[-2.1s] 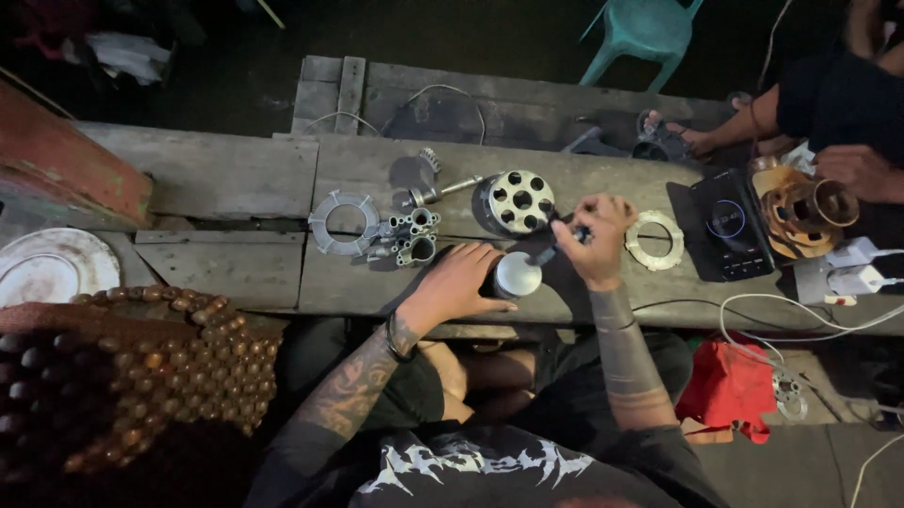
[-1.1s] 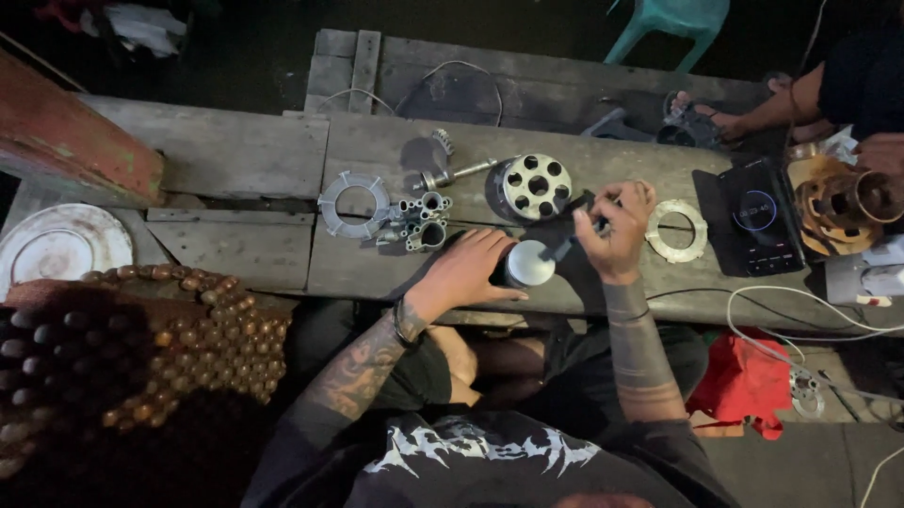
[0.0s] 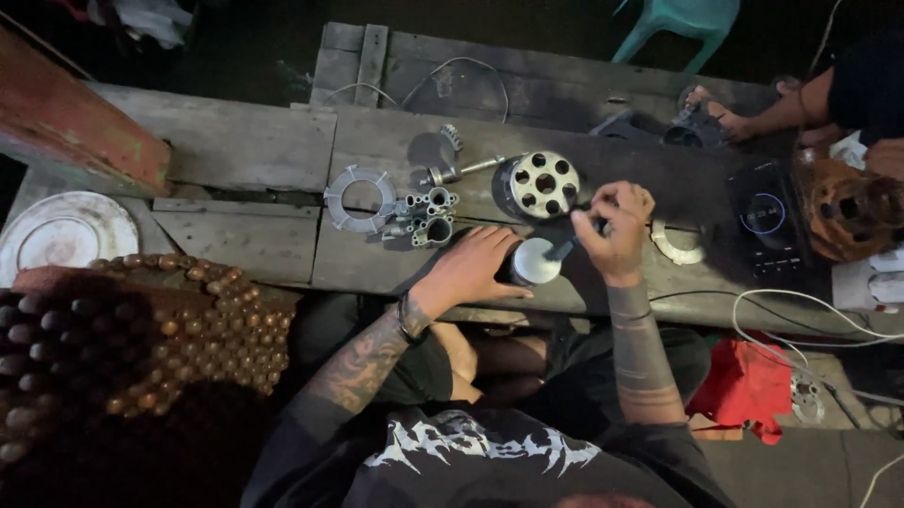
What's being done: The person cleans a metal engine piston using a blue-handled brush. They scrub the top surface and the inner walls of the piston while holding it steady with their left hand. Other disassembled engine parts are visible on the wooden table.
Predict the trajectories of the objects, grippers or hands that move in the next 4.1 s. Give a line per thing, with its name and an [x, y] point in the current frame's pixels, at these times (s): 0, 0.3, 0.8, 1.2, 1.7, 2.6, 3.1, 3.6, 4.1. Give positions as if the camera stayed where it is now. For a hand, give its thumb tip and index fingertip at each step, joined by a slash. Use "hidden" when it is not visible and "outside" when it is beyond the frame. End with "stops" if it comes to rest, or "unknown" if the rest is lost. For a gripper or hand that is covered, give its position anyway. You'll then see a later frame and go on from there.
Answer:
blue-handled brush: [578, 240] [584, 231] [585, 232] [581, 231] [584, 232] [586, 238] [586, 234] [592, 228] [592, 225]
right hand: [567, 211]/[595, 228] [576, 209]/[597, 227] [576, 208]/[597, 223] [573, 205]/[593, 223] [575, 204]/[597, 223] [578, 205]/[603, 223] stops

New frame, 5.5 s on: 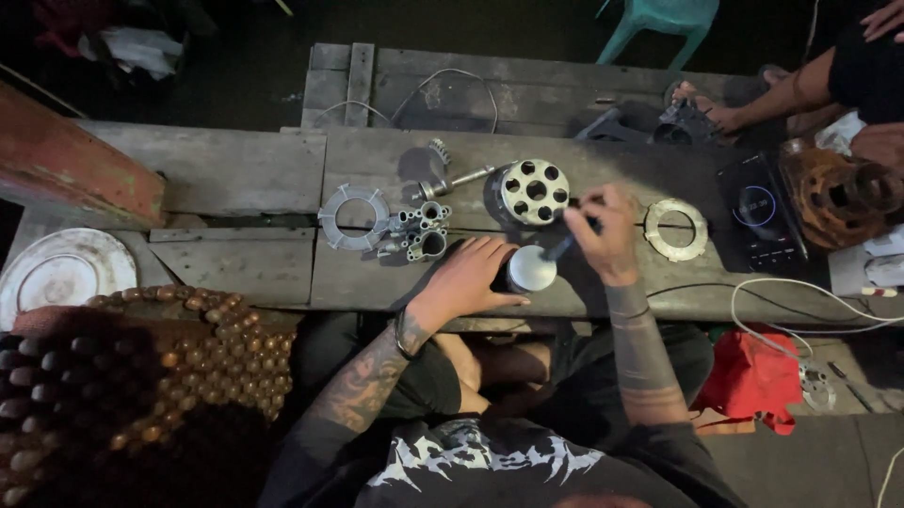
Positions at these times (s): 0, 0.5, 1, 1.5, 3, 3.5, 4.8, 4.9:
blue-handled brush: [573, 237] [574, 241] [578, 237] [578, 235] [687, 70] [666, 163] [580, 230] [577, 236]
left hand: [525, 307]/[516, 249] [523, 306]/[512, 247] [528, 308]/[518, 244] [524, 307]/[514, 246] [517, 203]/[520, 200] [548, 165]/[545, 163] [541, 306]/[528, 240] [541, 307]/[527, 240]
right hand: [565, 209]/[585, 226] [563, 212]/[584, 229] [573, 207]/[593, 230] [574, 207]/[594, 229] [640, 65]/[661, 71] [606, 129]/[599, 130] [574, 230]/[588, 210] [572, 235]/[588, 212]

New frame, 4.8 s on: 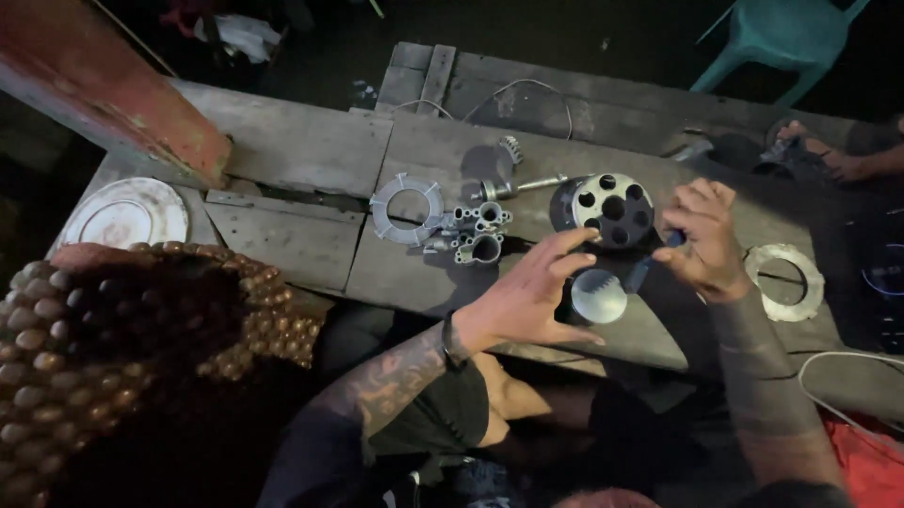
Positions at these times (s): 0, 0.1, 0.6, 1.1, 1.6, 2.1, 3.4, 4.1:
blue-handled brush: [653, 258] [648, 265] [641, 259] [651, 249] [642, 267] [645, 267] [644, 263] [652, 276]
right hand: [646, 258]/[664, 238] [643, 263]/[664, 240] [630, 255]/[667, 241] [636, 245]/[676, 236] [627, 256]/[665, 249] [632, 248]/[664, 243] [636, 243]/[669, 245] [640, 252]/[676, 251]

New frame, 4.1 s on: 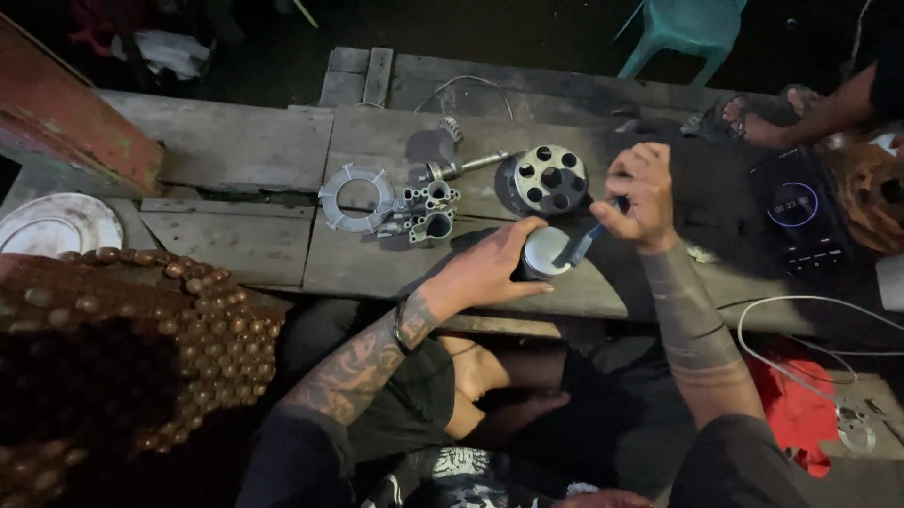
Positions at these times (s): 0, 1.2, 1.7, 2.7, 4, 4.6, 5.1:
blue-handled brush: [597, 229] [598, 219] [597, 219] [593, 205] [601, 227] [599, 219] [599, 214]
right hand: [584, 205]/[617, 204] [588, 194]/[619, 202] [591, 187]/[622, 200] [593, 166]/[613, 197] [589, 187]/[617, 207] [591, 180]/[615, 206] [595, 175]/[623, 202]

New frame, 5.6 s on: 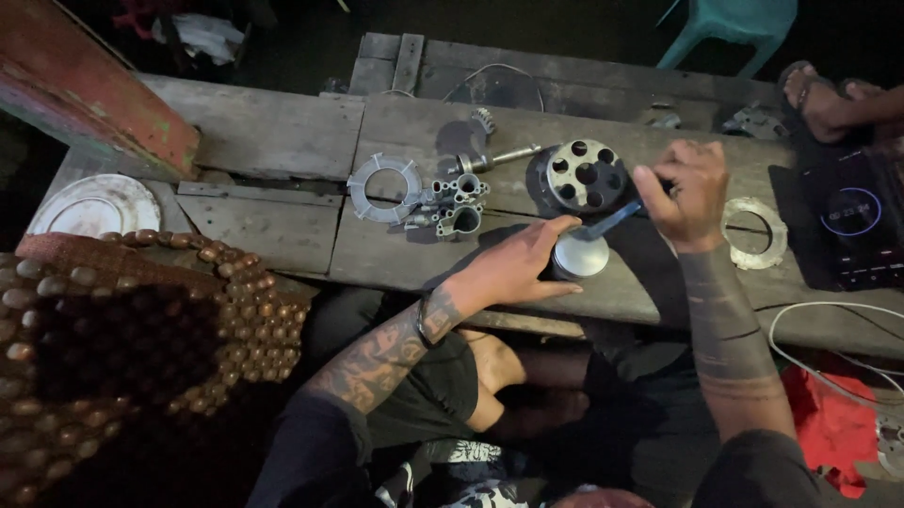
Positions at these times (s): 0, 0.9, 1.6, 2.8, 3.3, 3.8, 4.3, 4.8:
blue-handled brush: [631, 207] [639, 227] [640, 221] [631, 211] [634, 213] stops

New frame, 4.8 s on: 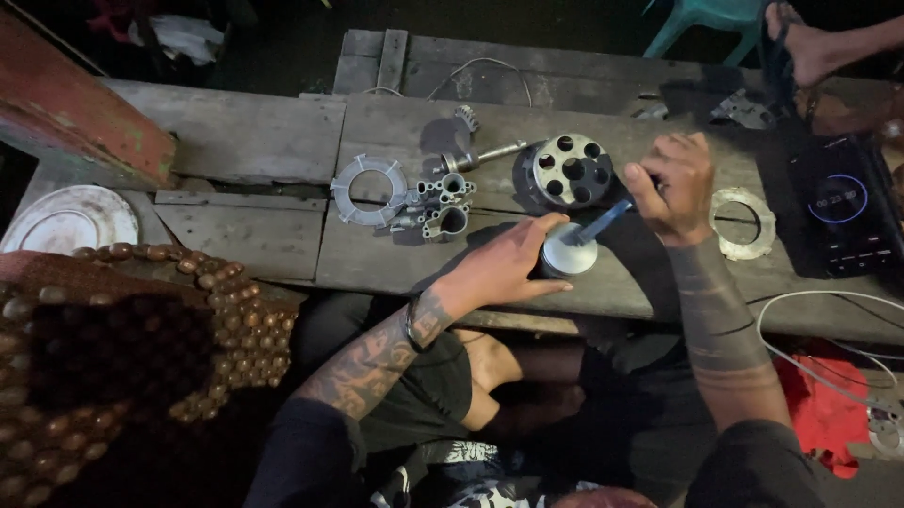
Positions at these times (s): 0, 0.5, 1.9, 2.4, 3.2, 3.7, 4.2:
blue-handled brush: [623, 206] [628, 211] [616, 228] [619, 228] [619, 216] [614, 207] [610, 209]

